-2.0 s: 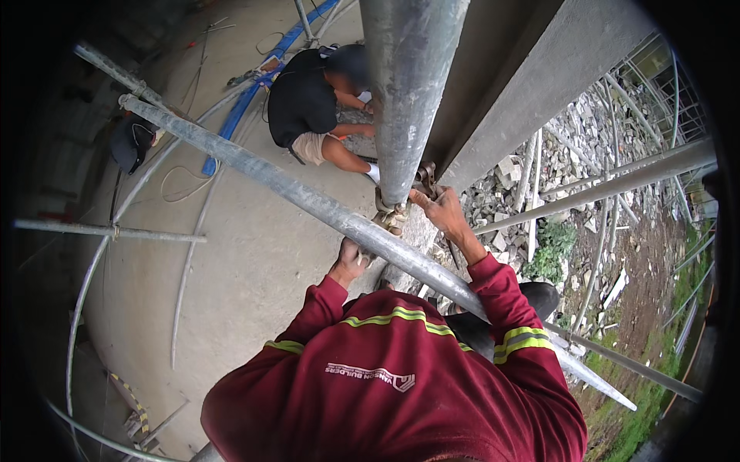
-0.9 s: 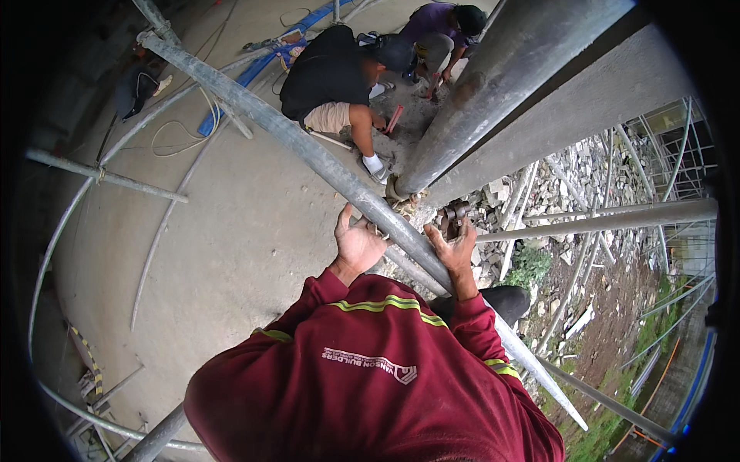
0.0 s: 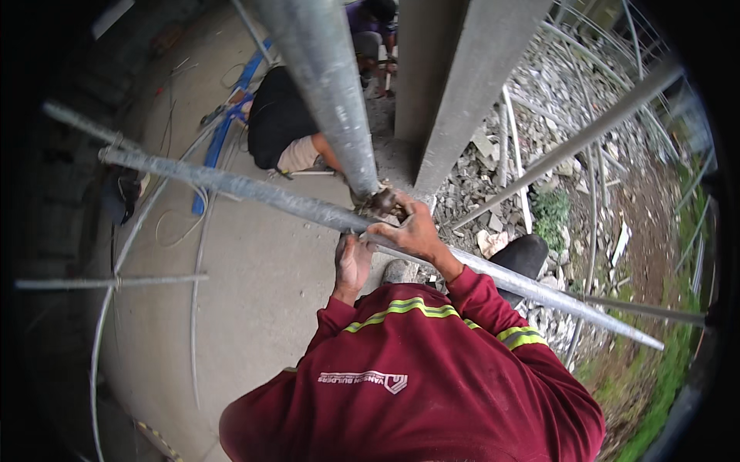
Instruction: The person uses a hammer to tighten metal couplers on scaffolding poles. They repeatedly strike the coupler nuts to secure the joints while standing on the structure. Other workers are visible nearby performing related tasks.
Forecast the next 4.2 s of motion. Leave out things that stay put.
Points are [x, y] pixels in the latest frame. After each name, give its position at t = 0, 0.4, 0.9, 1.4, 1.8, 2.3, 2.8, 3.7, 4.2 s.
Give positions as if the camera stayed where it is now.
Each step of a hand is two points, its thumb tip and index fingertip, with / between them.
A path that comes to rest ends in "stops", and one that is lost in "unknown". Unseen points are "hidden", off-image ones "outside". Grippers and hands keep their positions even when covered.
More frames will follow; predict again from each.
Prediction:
metal ratchet scaffold wrench: [390, 208] [386, 216] [370, 225] [380, 235] [493, 242] [543, 282] [567, 304] [366, 239] [375, 243]
right hand: [372, 229]/[378, 202] [371, 230]/[367, 218] [364, 241]/[360, 223] [373, 243]/[353, 224] [467, 236]/[472, 227] [599, 290]/[597, 289] [570, 287]/[564, 284] [370, 243]/[360, 227] [378, 240]/[354, 227]

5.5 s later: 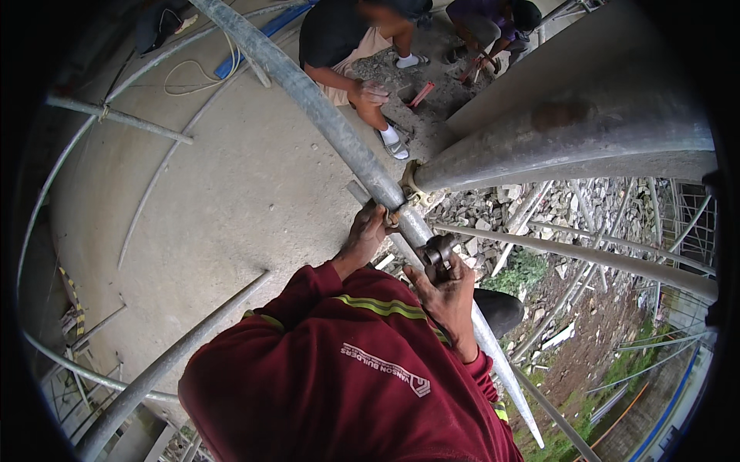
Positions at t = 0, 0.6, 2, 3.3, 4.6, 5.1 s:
metal ratchet scaffold wrench: [438, 259] [417, 220] [433, 241] [466, 277] [451, 254] [448, 246]
brass-colored scaffold coupler: [408, 201] [420, 194] [416, 194] [431, 195] [427, 194] [422, 190]
left hand: [376, 204]/[394, 196] [382, 217]/[398, 195] [393, 221]/[399, 210] [425, 208]/[422, 189] [427, 210]/[426, 199] [430, 212]/[427, 201]
right hand: [407, 272]/[424, 262] [400, 224]/[412, 213] [426, 229]/[427, 196] [474, 248]/[455, 242] [446, 247]/[436, 237] [440, 253]/[432, 262]

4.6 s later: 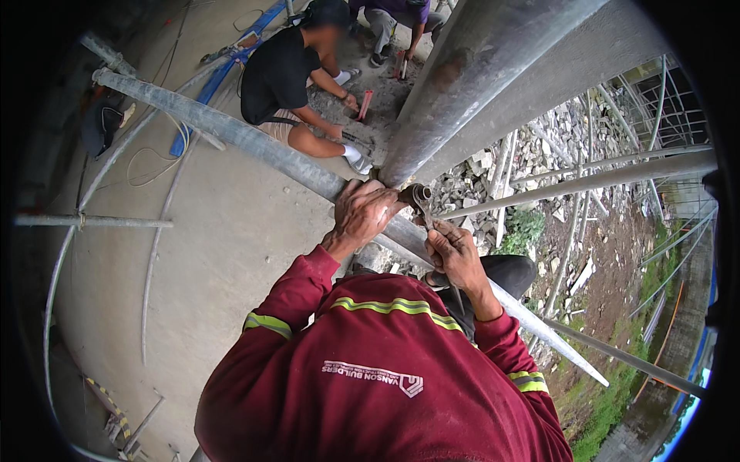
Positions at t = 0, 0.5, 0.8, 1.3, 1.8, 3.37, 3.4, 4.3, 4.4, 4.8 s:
metal ratchet scaffold wrench: [437, 237] [431, 231] [452, 204] [446, 183] [445, 184] [453, 193] [449, 181] [482, 195] [478, 204] [472, 230]
brass-colored scaffold coupler: [395, 193] [390, 191] [385, 182] [383, 181] [383, 180] [385, 182] [382, 181] [392, 187] [392, 189] [398, 196]
left hand: [401, 207]/[396, 197] [405, 208]/[398, 199] [409, 206]/[400, 199] [406, 205]/[398, 200] [406, 206]/[399, 198] [407, 215]/[403, 206] [407, 215]/[402, 206] [406, 222]/[413, 206] [404, 222]/[411, 206] [404, 228]/[415, 214]
right hand: [430, 233]/[419, 228] [426, 239]/[423, 250] [446, 218]/[443, 206] [449, 190]/[450, 181] [450, 189]/[452, 179] [460, 195]/[455, 189] [458, 169]/[453, 163] [479, 210]/[476, 195] [477, 226]/[474, 211] [465, 248]/[463, 238]

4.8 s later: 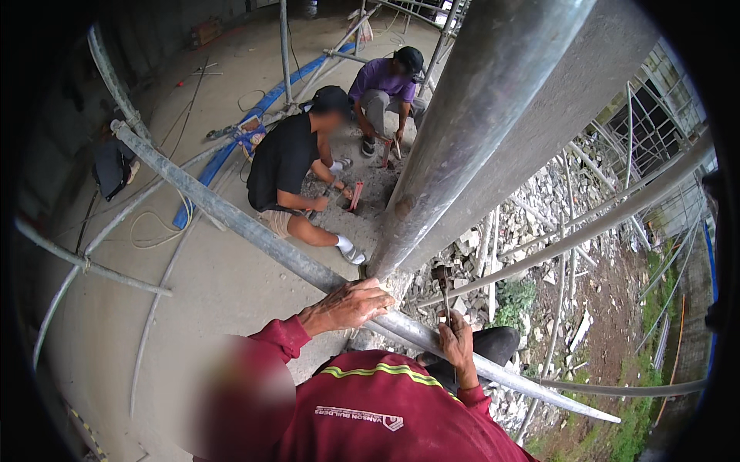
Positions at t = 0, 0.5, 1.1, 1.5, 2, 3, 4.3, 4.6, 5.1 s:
metal ratchet scaffold wrench: [447, 310] [435, 321] [407, 304] [434, 286] [413, 299] [390, 308] [393, 320] [410, 330] [395, 320]
left hand: [384, 314]/[392, 301] [390, 308]/[390, 294] [386, 307]/[385, 288] [392, 297]/[391, 287] [391, 297]/[392, 288] [350, 313]/[356, 305] [347, 318]/[360, 293] [346, 315]/[357, 296] [350, 315]/[356, 299]
right hand: [442, 326]/[440, 317] [428, 335]/[429, 336] [386, 293]/[395, 297] [434, 288]/[420, 293] [394, 290]/[402, 289] [370, 288]/[375, 295] [391, 328]/[397, 304] [400, 345]/[414, 318] [384, 333]/[395, 306]

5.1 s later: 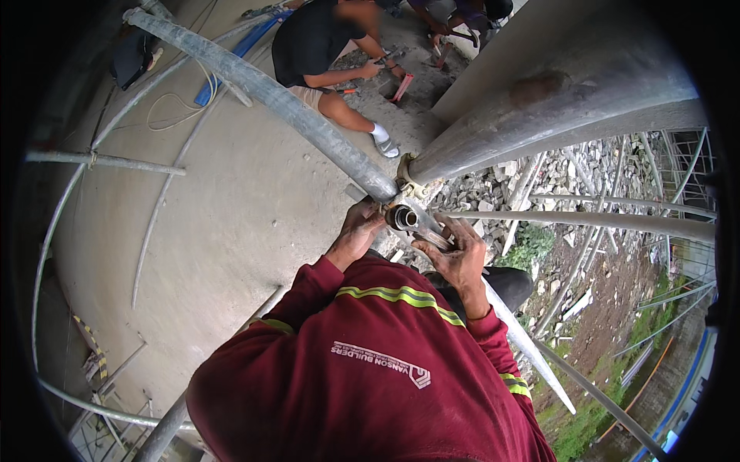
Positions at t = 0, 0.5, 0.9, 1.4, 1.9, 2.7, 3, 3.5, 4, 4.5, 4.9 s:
metal ratchet scaffold wrench: [432, 234] [387, 209] [416, 196] [411, 193] [389, 208] [423, 237] [423, 232] [476, 244] [509, 366] hidden hidden
long galvanized scaffold pole: [382, 189] [382, 189] [382, 189] [382, 189] [382, 189] [382, 189] [382, 189] [382, 189] [382, 189] [371, 180] [352, 166]
brass-colored scaffold coupler: [405, 188] [420, 175] [411, 196] [407, 198] [415, 177] [406, 187] [405, 184] [387, 191] [367, 191] [393, 187] [375, 203]
left hand: [380, 215]/[390, 197] [388, 214]/[397, 198] [386, 209]/[397, 194] [384, 213]/[394, 197] [385, 213]/[391, 198] [379, 208]/[389, 198] [381, 208]/[389, 201] [373, 212]/[380, 202] [364, 209]/[369, 198] [378, 211]/[385, 194] [243, 71]/[265, 69]
right hand: [416, 246]/[437, 217] [391, 216]/[394, 203] [398, 213]/[396, 199] [383, 231]/[396, 200] [403, 218]/[398, 196] [431, 247]/[433, 254] [433, 244]/[436, 246] [462, 257]/[467, 255] [514, 352]/[511, 346] [518, 322]/[512, 318] [522, 316]/[514, 314]

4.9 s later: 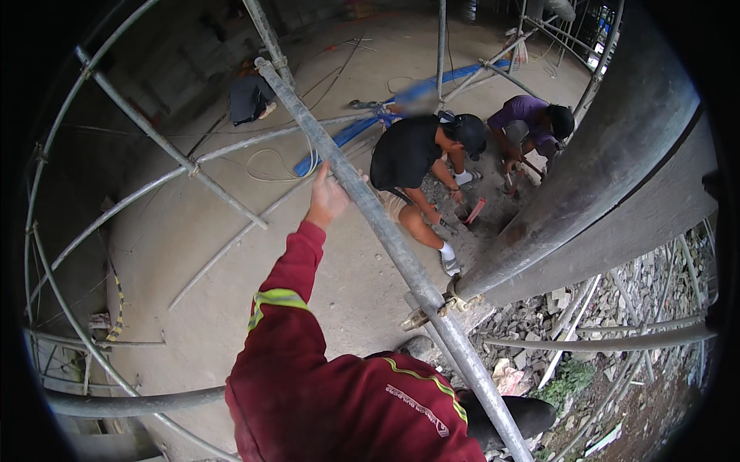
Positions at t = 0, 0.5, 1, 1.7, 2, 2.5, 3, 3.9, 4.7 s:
metal ratchet scaffold wrench: hidden hidden hidden hidden hidden [469, 429] [399, 405] [306, 193] [285, 31]
long galvanized scaffold pole: [414, 277] [412, 272] [417, 276] [425, 290] [441, 310] [443, 337] [415, 257] [288, 140] [313, 118]
left hand: [342, 168]/[359, 171] [350, 155]/[349, 155] [353, 154]/[352, 156] [356, 162]/[353, 166] [354, 156]/[361, 165] [339, 161]/[346, 169] [351, 172]/[346, 170] [259, 134]/[269, 135] [271, 73]/[279, 72]
right hand: [540, 438]/[533, 436] [545, 438]/[536, 437] outside [538, 451]/[522, 452] [525, 430]/[511, 433] [499, 412]/[492, 409] [407, 402]/[403, 402] [310, 182]/[314, 194] [283, 23]/[286, 33]

